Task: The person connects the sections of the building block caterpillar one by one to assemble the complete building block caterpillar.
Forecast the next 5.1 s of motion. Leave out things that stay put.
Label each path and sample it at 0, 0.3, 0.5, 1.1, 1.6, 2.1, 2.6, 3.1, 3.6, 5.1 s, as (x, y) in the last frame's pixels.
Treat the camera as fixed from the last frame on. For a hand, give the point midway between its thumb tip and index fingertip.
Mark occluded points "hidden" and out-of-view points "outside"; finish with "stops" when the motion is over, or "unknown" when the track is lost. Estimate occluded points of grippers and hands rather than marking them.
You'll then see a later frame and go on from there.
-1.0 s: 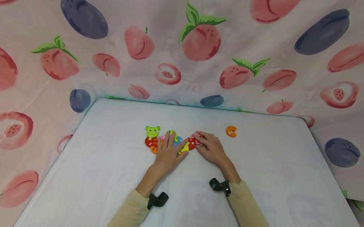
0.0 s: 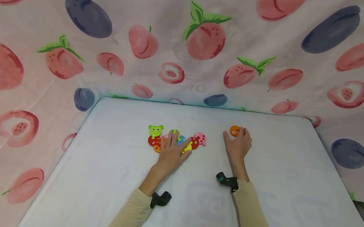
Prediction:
orange caterpillar tail block: (234, 131) (233, 131) (231, 130) (227, 132) (209, 145) (207, 145) (206, 146) (206, 146) (210, 148) (214, 147)
colorful building block caterpillar: (177, 140) (177, 140) (177, 140) (177, 140) (177, 140) (177, 140) (177, 140) (177, 140) (181, 141) (185, 143)
right hand: (234, 129) (235, 129) (233, 130) (225, 129) (206, 142) (204, 144) (204, 144) (204, 144) (208, 146) (212, 146)

